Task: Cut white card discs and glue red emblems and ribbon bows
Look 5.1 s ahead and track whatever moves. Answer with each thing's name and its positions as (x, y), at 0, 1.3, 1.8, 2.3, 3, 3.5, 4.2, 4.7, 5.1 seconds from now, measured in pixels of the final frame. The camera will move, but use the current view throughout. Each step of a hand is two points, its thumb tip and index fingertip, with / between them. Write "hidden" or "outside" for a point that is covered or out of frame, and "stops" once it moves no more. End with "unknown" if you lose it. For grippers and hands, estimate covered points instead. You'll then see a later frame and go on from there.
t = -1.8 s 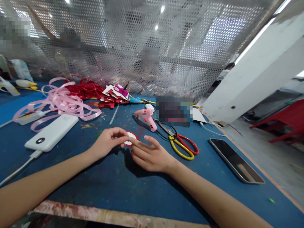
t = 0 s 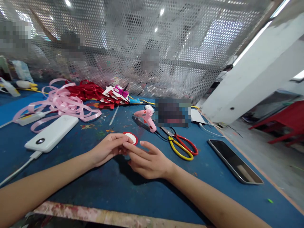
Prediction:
white card disc with red emblem: (129, 139) (129, 139) (129, 139) (129, 139) (129, 139) (129, 139) (129, 139) (131, 141) (130, 145)
left hand: (130, 138)/(131, 143) (133, 149)/(126, 154) (133, 151)/(121, 164) (123, 144)/(116, 157) (130, 163)/(116, 174) (132, 152)/(117, 166) (129, 145)/(120, 156) (127, 146)/(127, 134) (130, 143)/(129, 142)
right hand: (131, 160)/(129, 158) (133, 169)/(130, 169) (132, 166)/(138, 170) (133, 157)/(133, 160) (122, 190)/(106, 201) (120, 192)/(104, 195) (124, 173)/(112, 172) (132, 149)/(135, 137) (132, 149)/(132, 142)

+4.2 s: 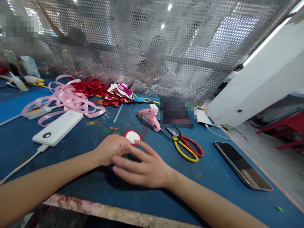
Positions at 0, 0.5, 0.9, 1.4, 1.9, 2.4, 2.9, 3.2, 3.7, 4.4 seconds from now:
white card disc with red emblem: (133, 137) (135, 139) (135, 144) (135, 148) (136, 150) (138, 143) (137, 150) (140, 146) (138, 154) (137, 151)
left hand: (134, 144)/(124, 154) (131, 144)/(132, 132) (135, 142)/(133, 140) (137, 145)/(132, 144) (137, 145)/(136, 144) (136, 143)/(137, 139) (136, 145)/(135, 145) (138, 144)/(140, 143) (139, 148)/(136, 150) (138, 149)/(137, 150)
right hand: (128, 171)/(116, 169) (136, 148)/(140, 136) (136, 147)/(137, 140) (135, 146)/(143, 152) (135, 145)/(140, 153) (137, 145)/(140, 148) (135, 148)/(138, 157) (137, 144)/(138, 153) (137, 145)/(141, 154) (135, 148)/(136, 157)

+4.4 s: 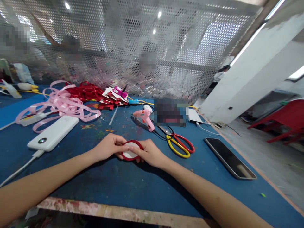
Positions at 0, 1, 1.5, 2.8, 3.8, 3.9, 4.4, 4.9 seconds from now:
white card disc with red emblem: (131, 150) (135, 142) (133, 144) (130, 148) (156, 143) (159, 143) (157, 144) (152, 143)
left hand: (132, 148)/(131, 149) (132, 142)/(132, 138) (130, 140)/(132, 136) (132, 141)/(134, 138) unknown
right hand: (129, 147)/(131, 156) (133, 137)/(131, 141) (130, 143)/(129, 141) (144, 131)/(141, 137) (172, 101)/(173, 100) (173, 100)/(173, 99) (165, 118)/(164, 122) (153, 138)/(154, 149)

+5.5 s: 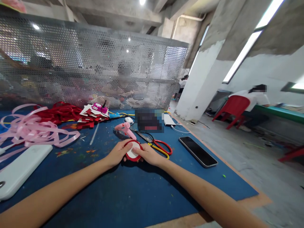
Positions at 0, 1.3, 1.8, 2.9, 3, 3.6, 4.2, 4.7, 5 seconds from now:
white card disc with red emblem: (133, 151) (134, 147) (135, 148) (135, 149) (135, 148) (136, 145) (135, 148) stops
left hand: (134, 142)/(138, 144) (136, 146)/(138, 142) (136, 147)/(138, 142) (135, 143)/(139, 141) (135, 143)/(138, 140) (137, 146)/(137, 142) (134, 146)/(133, 139) (133, 143)/(135, 141) (136, 147)/(135, 144)
right hand: (132, 147)/(136, 157) (135, 142)/(136, 155) (135, 144)/(135, 151) (135, 141)/(132, 146) (135, 141)/(132, 147) (138, 139)/(136, 145) (141, 140)/(135, 137) (135, 145)/(142, 153) (138, 141)/(140, 150)

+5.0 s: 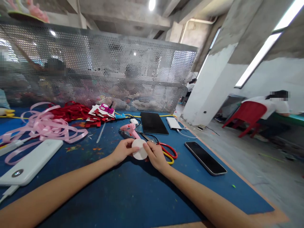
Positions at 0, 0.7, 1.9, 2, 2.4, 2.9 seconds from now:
white card disc with red emblem: (140, 149) (122, 149) stops
left hand: (141, 149)/(140, 145) (88, 140)/(90, 134) (92, 147)/(93, 146) (90, 145)/(92, 146) (75, 132)/(76, 137) (68, 132)/(77, 135)
right hand: (143, 143)/(145, 151) (138, 149)/(139, 154) (92, 131)/(89, 143) (84, 135)/(85, 143) (82, 147)/(85, 152) (78, 128)/(78, 133)

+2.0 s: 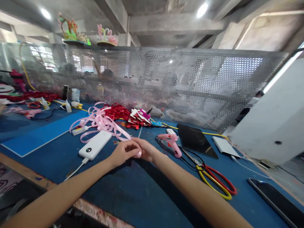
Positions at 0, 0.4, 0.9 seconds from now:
left hand: (140, 148)/(139, 149) (124, 133)/(123, 137) (117, 131)/(124, 136)
right hand: (132, 138)/(131, 145) (130, 148)/(132, 153) (127, 130)/(127, 134)

